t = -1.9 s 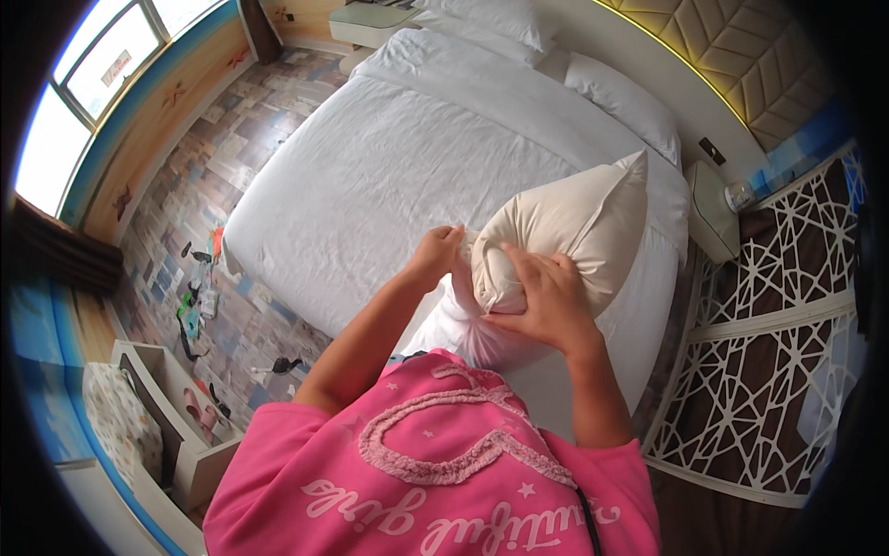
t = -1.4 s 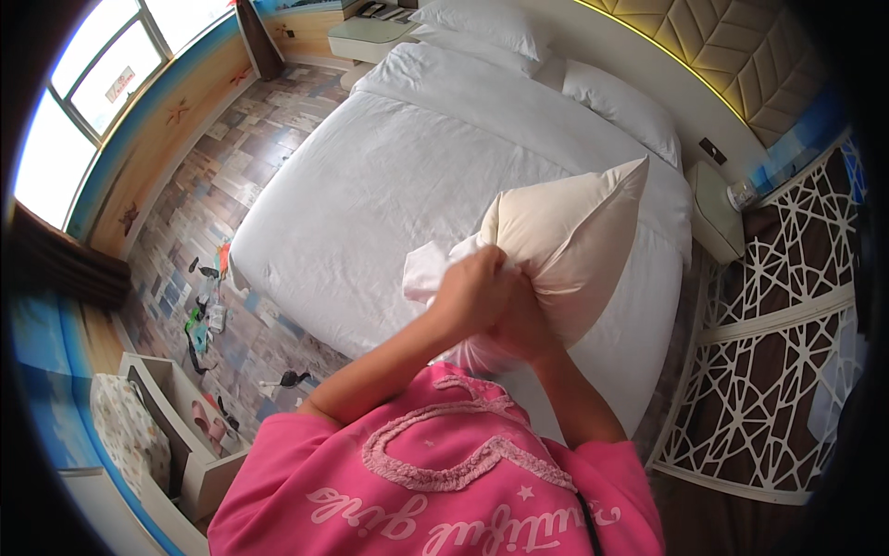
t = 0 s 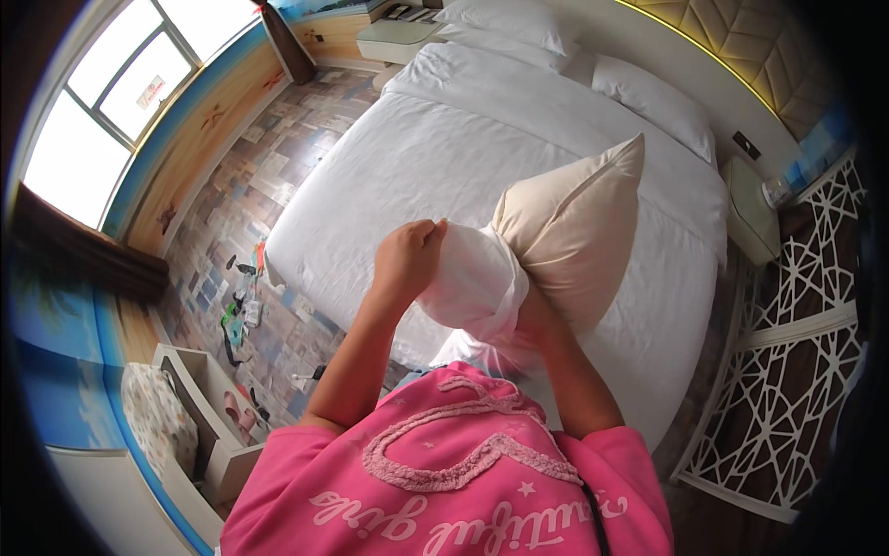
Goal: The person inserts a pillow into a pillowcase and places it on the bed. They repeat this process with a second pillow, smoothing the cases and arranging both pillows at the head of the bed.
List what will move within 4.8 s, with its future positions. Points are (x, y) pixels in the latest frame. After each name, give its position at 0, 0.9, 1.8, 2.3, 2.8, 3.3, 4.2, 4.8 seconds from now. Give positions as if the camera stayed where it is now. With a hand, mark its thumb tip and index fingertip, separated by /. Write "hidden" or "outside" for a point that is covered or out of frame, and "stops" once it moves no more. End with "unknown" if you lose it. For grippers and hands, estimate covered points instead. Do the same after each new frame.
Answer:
cream pillow insert: (569, 236) (568, 242) (477, 288) (496, 327) (504, 355) (511, 349) (508, 318) (544, 325)
white pillowcase: (475, 289) (484, 333) (394, 325) (512, 262) (464, 297) (485, 254) (503, 231) (512, 241)
left hand: (443, 225)/(427, 244) (477, 276)/(469, 274) (421, 242)/(426, 248) (484, 231)/(477, 227) (525, 311)/(538, 289) (532, 296)/(529, 283) (466, 270)/(463, 250) (513, 316)/(521, 302)
right hand: (479, 294)/(481, 251) (527, 303)/(527, 292) (513, 284)/(519, 265) (490, 299)/(495, 282) (505, 284)/(510, 264) (541, 256)/(544, 240) (552, 274)/(555, 248) (623, 247)/(601, 232)

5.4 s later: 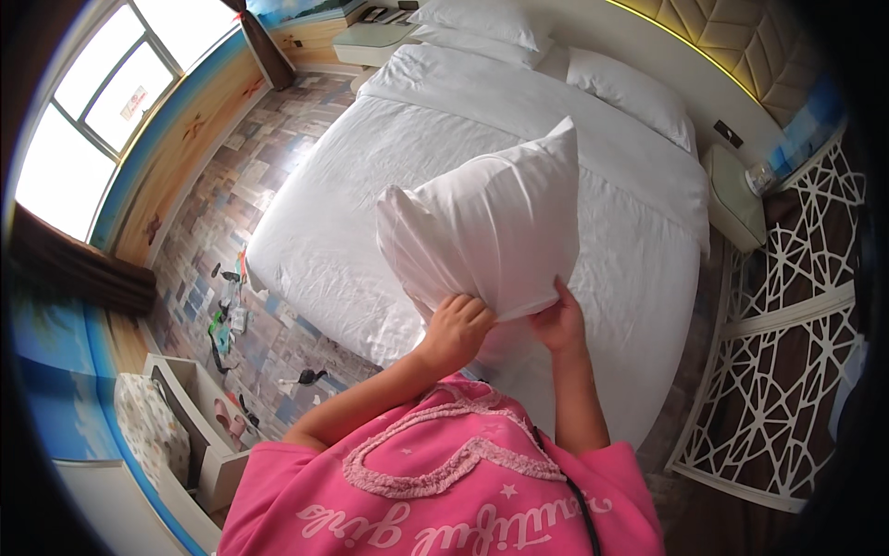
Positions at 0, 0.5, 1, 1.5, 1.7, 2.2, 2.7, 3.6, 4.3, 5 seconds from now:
white pillowcase: (486, 234) (503, 244) (486, 228) (476, 241) (462, 245) (506, 246) (587, 357) (579, 378) (595, 384) (579, 382)
left hand: (490, 326)/(489, 320) (489, 329)/(495, 324) (488, 313)/(489, 308) (485, 340)/(467, 337) (469, 345)/(458, 337) (522, 347)/(501, 350) (566, 438)/(571, 432) (502, 349)/(451, 362) (557, 373)/(557, 342) (576, 373)/(570, 345)
right hand: (562, 275)/(544, 265) (557, 294)/(558, 293) (494, 323)/(491, 313) (530, 324)/(537, 314) (563, 287)/(570, 283) (594, 269)/(594, 267) (650, 431)/(635, 419) (658, 398)/(663, 405) (635, 402)/(657, 389) (595, 371)/(619, 358)

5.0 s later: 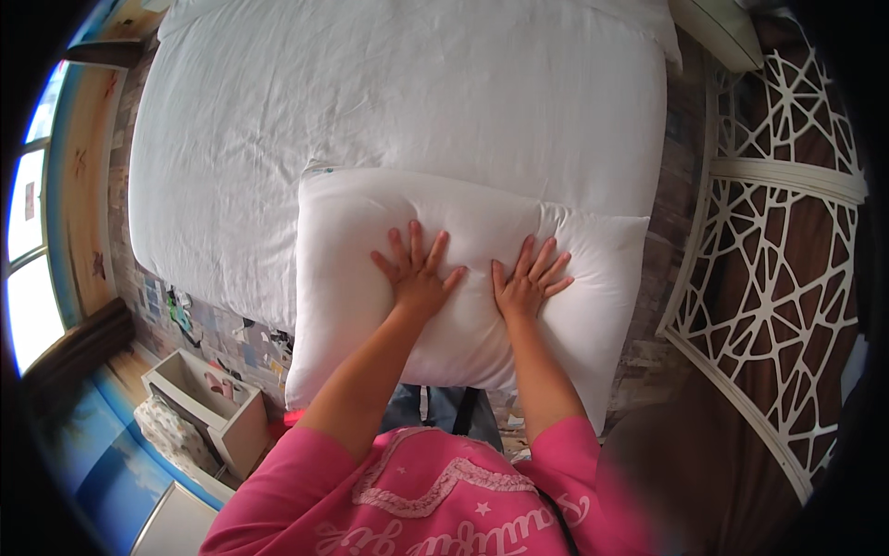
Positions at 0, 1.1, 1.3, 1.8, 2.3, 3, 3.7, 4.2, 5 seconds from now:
white pillowcase: (465, 289) (440, 287) (442, 293) (454, 300) (471, 292) (536, 385) (637, 469) (717, 399) (773, 162)
left hand: (461, 274)/(441, 234) (369, 320)/(338, 287) (354, 317)/(313, 288) (346, 279)/(298, 258) (466, 259)/(434, 202) (542, 446)/(510, 439) (622, 507)/(621, 503) (707, 436)/(708, 423) (807, 219)/(795, 217)
right hand: (496, 263)/(534, 239) (510, 257)/(540, 228) (527, 276)/(557, 256) (502, 356)/(541, 343) (470, 333)/(471, 342) (504, 403)/(507, 382) (611, 469)/(606, 450) (705, 406)/(696, 388) (757, 189)/(741, 181)

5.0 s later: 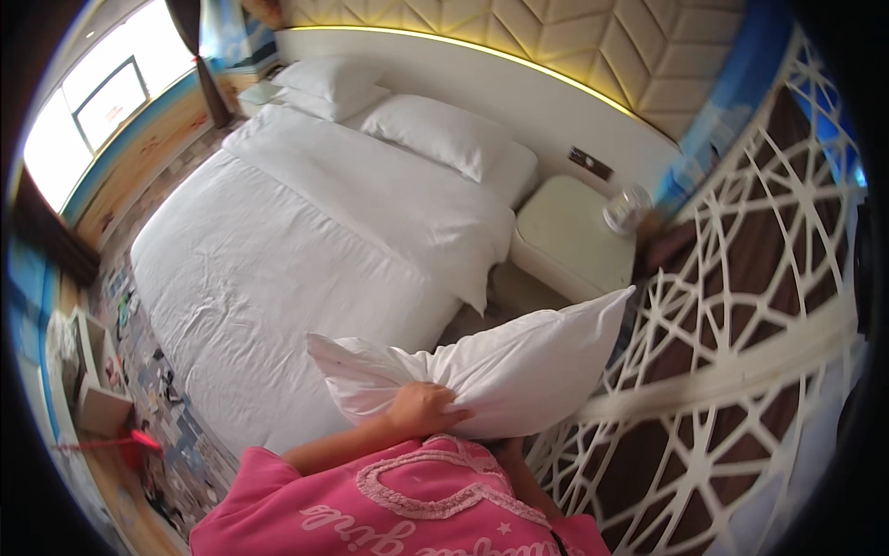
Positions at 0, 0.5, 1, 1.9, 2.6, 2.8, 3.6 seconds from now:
white pillowcase: (486, 375) (545, 185) (501, 126) (444, 123) (453, 114) (449, 119) (440, 116)
left hand: (469, 416)/(440, 410) (527, 233)/(502, 230) (508, 169)/(506, 179) (466, 150)/(448, 170) (464, 118)/(443, 132) (467, 139)/(451, 156) (496, 175)/(497, 186)
right hand: (515, 414)/(498, 407) (579, 205)/(568, 202) (546, 101)/(548, 108) (472, 123)/(472, 113) (518, 115)/(519, 123) (510, 121)/(517, 114) (435, 129)/(430, 112)

